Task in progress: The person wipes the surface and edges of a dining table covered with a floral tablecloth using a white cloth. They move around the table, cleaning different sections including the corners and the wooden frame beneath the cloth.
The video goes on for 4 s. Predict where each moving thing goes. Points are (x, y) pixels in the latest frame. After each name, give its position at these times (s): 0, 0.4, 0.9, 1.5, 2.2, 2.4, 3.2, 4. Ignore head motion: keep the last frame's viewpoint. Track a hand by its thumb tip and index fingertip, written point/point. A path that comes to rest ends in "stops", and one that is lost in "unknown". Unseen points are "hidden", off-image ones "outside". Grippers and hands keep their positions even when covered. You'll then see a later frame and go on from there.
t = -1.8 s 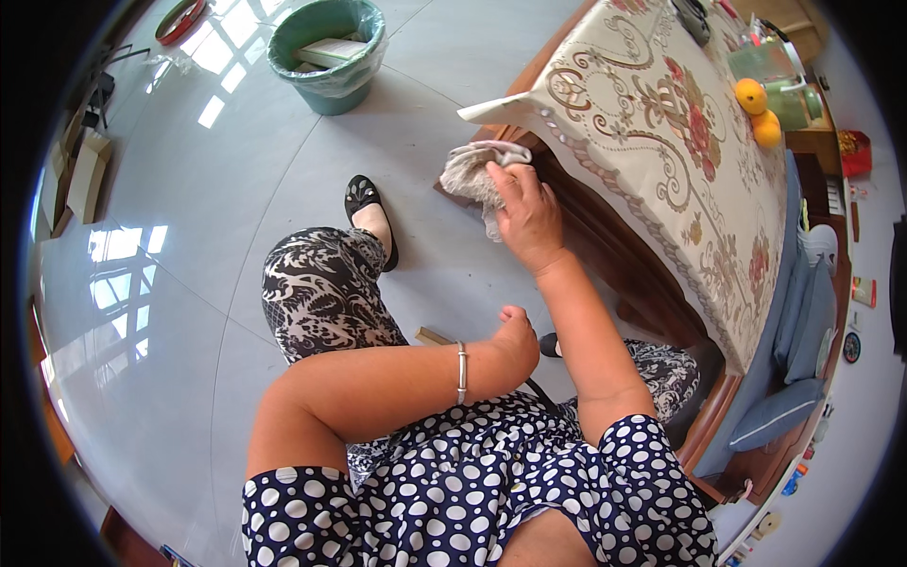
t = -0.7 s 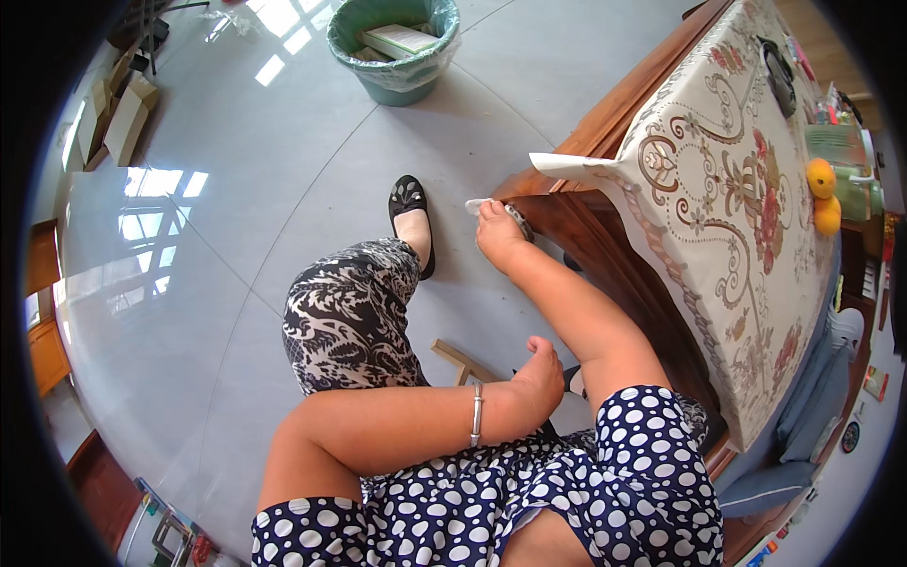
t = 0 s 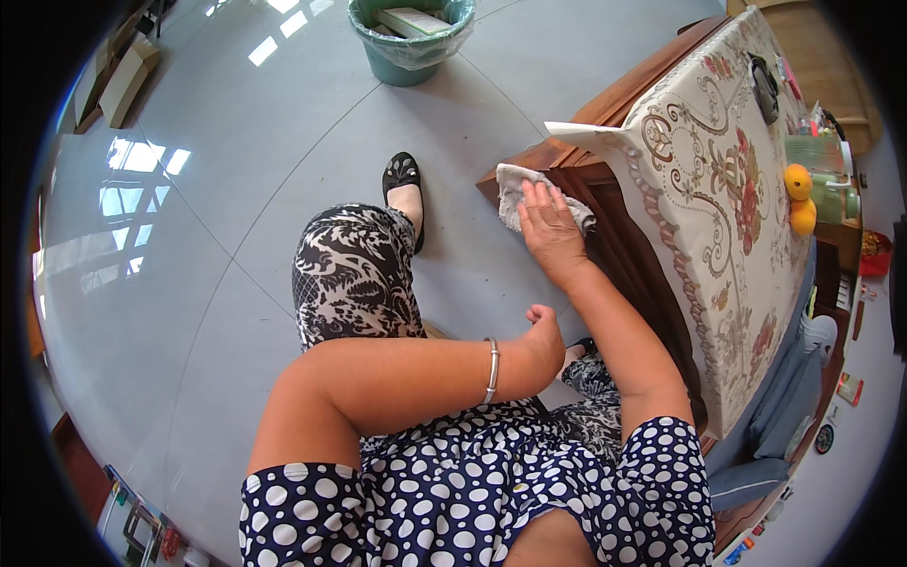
white cleaning cloth: (527, 198) (512, 202) (491, 208) (517, 208) (516, 198) (503, 203) (506, 206) (552, 247)
right hand: (530, 223)/(525, 203) (498, 224)/(495, 203) (478, 230)/(474, 218) (516, 230)/(515, 219) (504, 221)/(501, 202) (492, 226)/(490, 210) (498, 232)/(494, 220) (565, 272)/(560, 262)

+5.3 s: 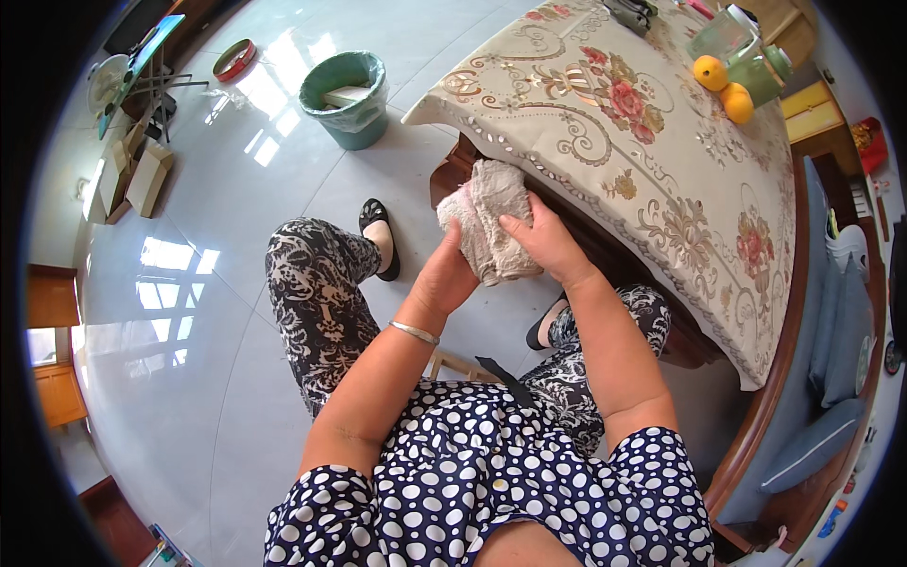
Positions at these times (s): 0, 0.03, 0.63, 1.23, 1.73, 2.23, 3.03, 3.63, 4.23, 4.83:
white cleaning cloth: (489, 220) (488, 222) (454, 238) (455, 237) (454, 241) (443, 237) (441, 157) (440, 205) (424, 240) (453, 165)
left hand: (462, 218)/(486, 203) (466, 223)/(482, 207) (431, 230)/(445, 218) (431, 229)/(455, 220) (420, 229)/(444, 223) (443, 241)/(452, 229) (438, 175)/(430, 147) (438, 202)/(443, 189) (433, 210)/(438, 197) (450, 182)/(452, 150)
right hand: (504, 215)/(502, 191) (500, 219)/(500, 194) (477, 239)/(475, 204) (498, 209)/(477, 211) (490, 227)/(477, 218) (468, 258)/(466, 234) (494, 280)/(491, 253) (499, 301)/(489, 270) (509, 304)/(498, 273) (503, 296)/(494, 276)

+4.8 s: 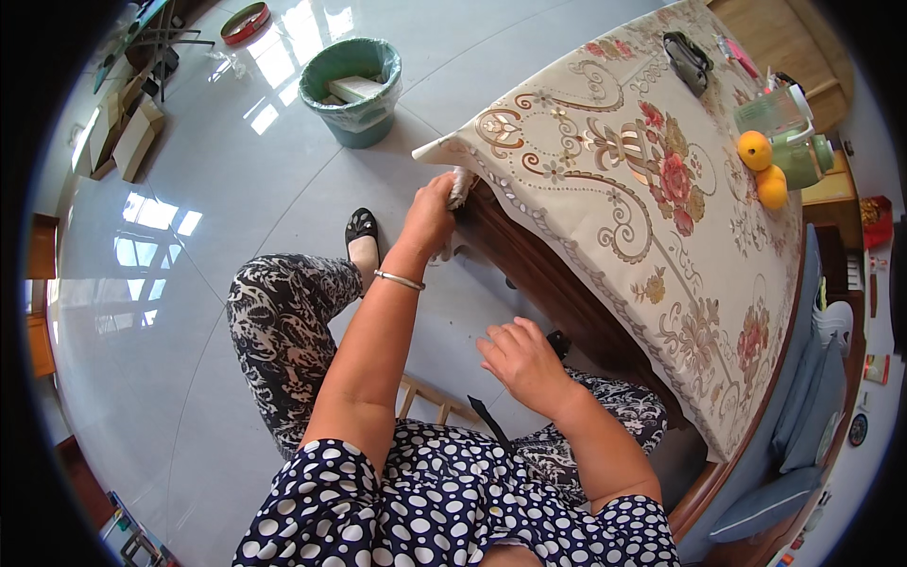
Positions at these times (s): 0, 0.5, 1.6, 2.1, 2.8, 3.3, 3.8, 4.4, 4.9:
white cleaning cloth: (456, 198) (432, 215) (510, 109) (458, 186) (454, 193) (456, 189) (458, 186) (442, 216) (444, 212)
left hand: (450, 217)/(459, 180) (430, 223)/(442, 213) (517, 135)/(519, 119) (455, 186)/(468, 175) (457, 194)/(468, 179) (486, 168)/(491, 157) (455, 190)/(471, 174) (478, 178)/(485, 166) (496, 170)/(493, 164)
right hand: (490, 366)/(483, 344) (490, 380)/(482, 355) (498, 375)/(491, 350) (497, 382)/(490, 358) (499, 380)/(490, 355) stops

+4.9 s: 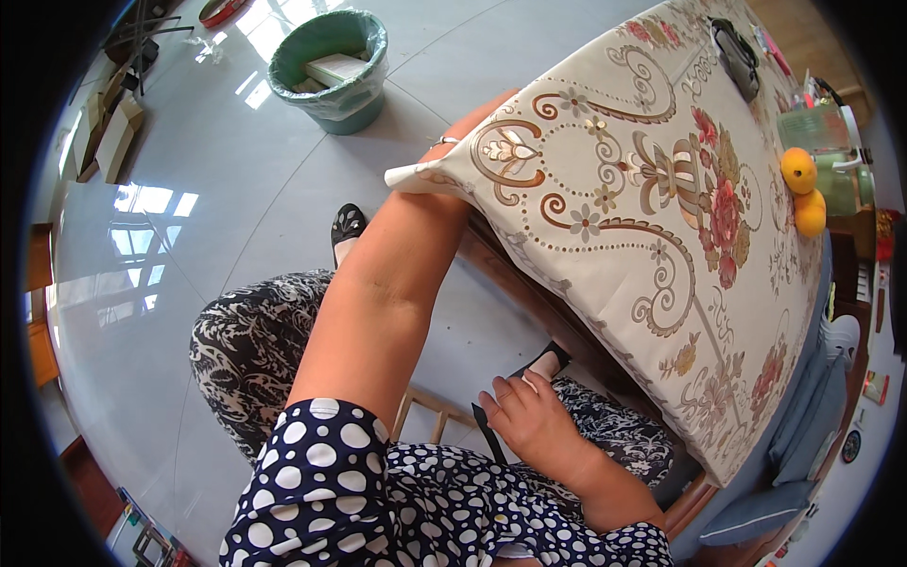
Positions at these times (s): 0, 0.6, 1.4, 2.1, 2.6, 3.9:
white cleaning cloth: (436, 222) (440, 214) (448, 204) (444, 194) (442, 187) (437, 194)
left hand: (501, 165)/(498, 157) (483, 172)/(478, 166) (487, 169)/(483, 165) (475, 169)/(469, 167) (458, 195)/(461, 183) (474, 152)/(475, 131)

